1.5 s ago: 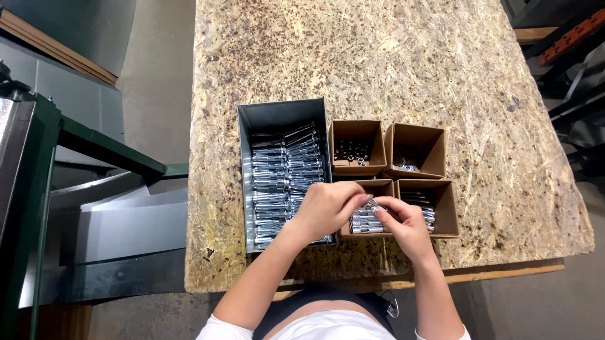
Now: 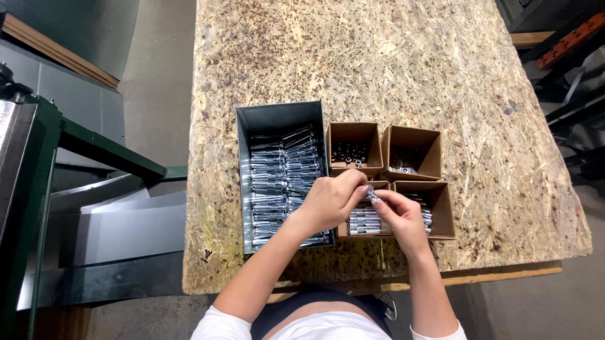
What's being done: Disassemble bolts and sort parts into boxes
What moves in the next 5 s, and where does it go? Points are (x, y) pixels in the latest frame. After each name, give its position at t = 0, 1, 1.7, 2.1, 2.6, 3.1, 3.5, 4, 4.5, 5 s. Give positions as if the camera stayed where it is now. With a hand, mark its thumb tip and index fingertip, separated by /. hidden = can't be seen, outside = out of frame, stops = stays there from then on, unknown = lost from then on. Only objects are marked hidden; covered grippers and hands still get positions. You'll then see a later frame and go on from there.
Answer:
silver anchor bolt: (372, 196) (401, 184) (442, 171) (465, 187) (428, 187) (392, 217) (418, 198) (427, 200) (422, 207) hidden
silver washer: hidden (397, 180) (416, 137) hidden hidden hidden hidden hidden hidden hidden
left hand: (365, 189)/(371, 182) (361, 144)/(360, 146) (423, 146)/(429, 135) (412, 163)/(415, 162) (431, 171)/(425, 172) (378, 209)/(378, 205) (352, 201)/(353, 200) (361, 205)/(362, 204) (342, 198)/(340, 198) (286, 195)/(290, 195)
right hand: (375, 200)/(370, 195) (401, 190)/(398, 185) (442, 179)/(439, 175) (469, 194)/(459, 191) (430, 194)/(430, 186) (394, 201)/(382, 197) (426, 205)/(419, 199) (433, 208)/(426, 199) (425, 217)/(425, 207) (420, 222)/(413, 221)

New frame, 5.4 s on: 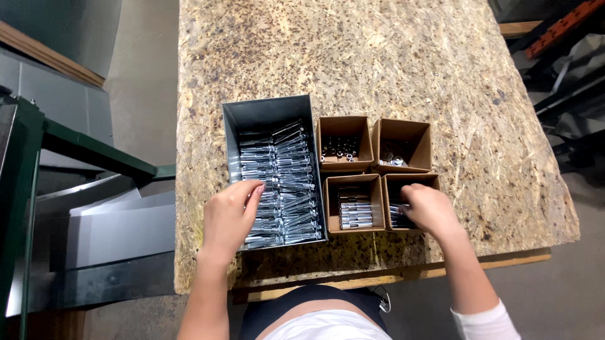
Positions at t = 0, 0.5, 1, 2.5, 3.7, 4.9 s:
silver anchor bolt: hidden hidden hidden (331, 180) (359, 195) (356, 204)
left hand: (260, 188)/(265, 188) (258, 189)/(261, 188) (270, 146)/(267, 138) (334, 186)/(338, 170) (347, 195)/(353, 187) (353, 190)/(344, 191)
right hand: (410, 211)/(407, 204) (356, 208)/(353, 204) (337, 211)/(335, 211) (330, 202)/(331, 178) (366, 197)/(358, 196) (358, 201)/(350, 202)

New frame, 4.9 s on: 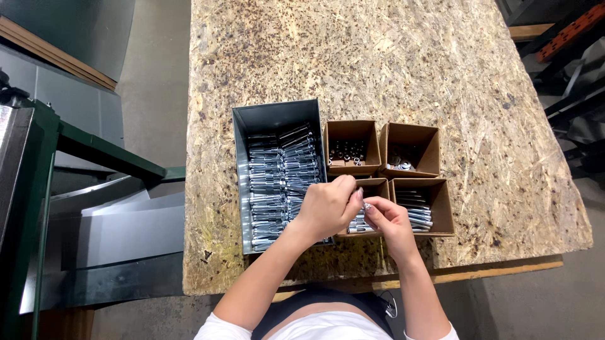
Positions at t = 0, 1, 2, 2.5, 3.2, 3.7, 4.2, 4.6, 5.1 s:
silver anchor bolt: (365, 208) (381, 195) (411, 174) (425, 165) (474, 177) (431, 177) (384, 201) (421, 194) (426, 205)
silver washer: hidden (377, 191) (407, 171) (420, 163) hidden hidden hidden hidden hidden
left hand: (362, 194)/(353, 195) (358, 159)/(355, 163) (394, 142)/(397, 137) (426, 160)/(431, 150) (410, 163)/(412, 164) (426, 139)/(423, 142) (365, 199)/(367, 196) (352, 198)/(354, 197) (356, 208)/(356, 205)
right hand: (367, 205)/(358, 206) (387, 197)/(374, 199) (418, 179)/(409, 178) (429, 163)/(419, 162) (481, 181)/(464, 179) (441, 185)/(434, 183) (385, 188)/(380, 201) (430, 199)/(425, 199) (429, 214)/(428, 202)

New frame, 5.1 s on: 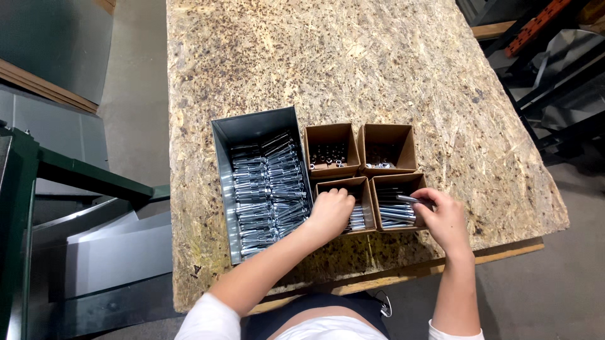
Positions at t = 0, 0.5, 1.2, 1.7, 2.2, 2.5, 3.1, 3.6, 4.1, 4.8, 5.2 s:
silver anchor bolt: hidden hidden hidden hidden hidden hidden hidden (322, 190) (340, 200) stops
left hand: (342, 208)/(342, 206) (324, 221)/(324, 215) (284, 205)/(288, 201) (265, 197)/(267, 194) (280, 192)/(281, 185) (259, 163)/(259, 158) (252, 160)/(251, 152) (321, 191)/(315, 173) (334, 199)/(332, 194) (331, 196)/(334, 190) (334, 192)/(331, 191)
right hand: (411, 208)/(409, 196) (405, 211)/(402, 209) (404, 208)/(404, 212) (367, 207)/(364, 205) (358, 203)/(356, 205) (354, 203)/(352, 205) (356, 203)/(355, 206) (339, 200)/(331, 184) (345, 203)/(334, 205) (349, 197)/(339, 197) (350, 199)/(341, 200)

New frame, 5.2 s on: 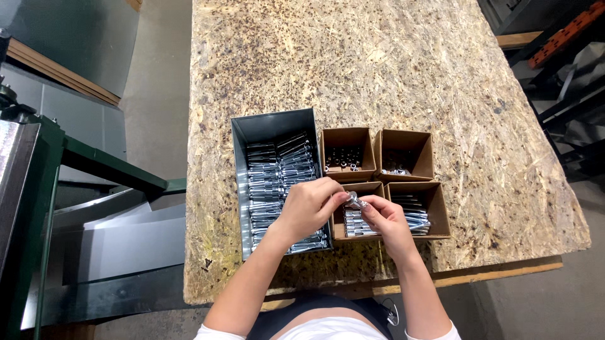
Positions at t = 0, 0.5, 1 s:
left hand: (348, 195)/(345, 194) (351, 192)/(352, 185) (354, 181)/(338, 200)

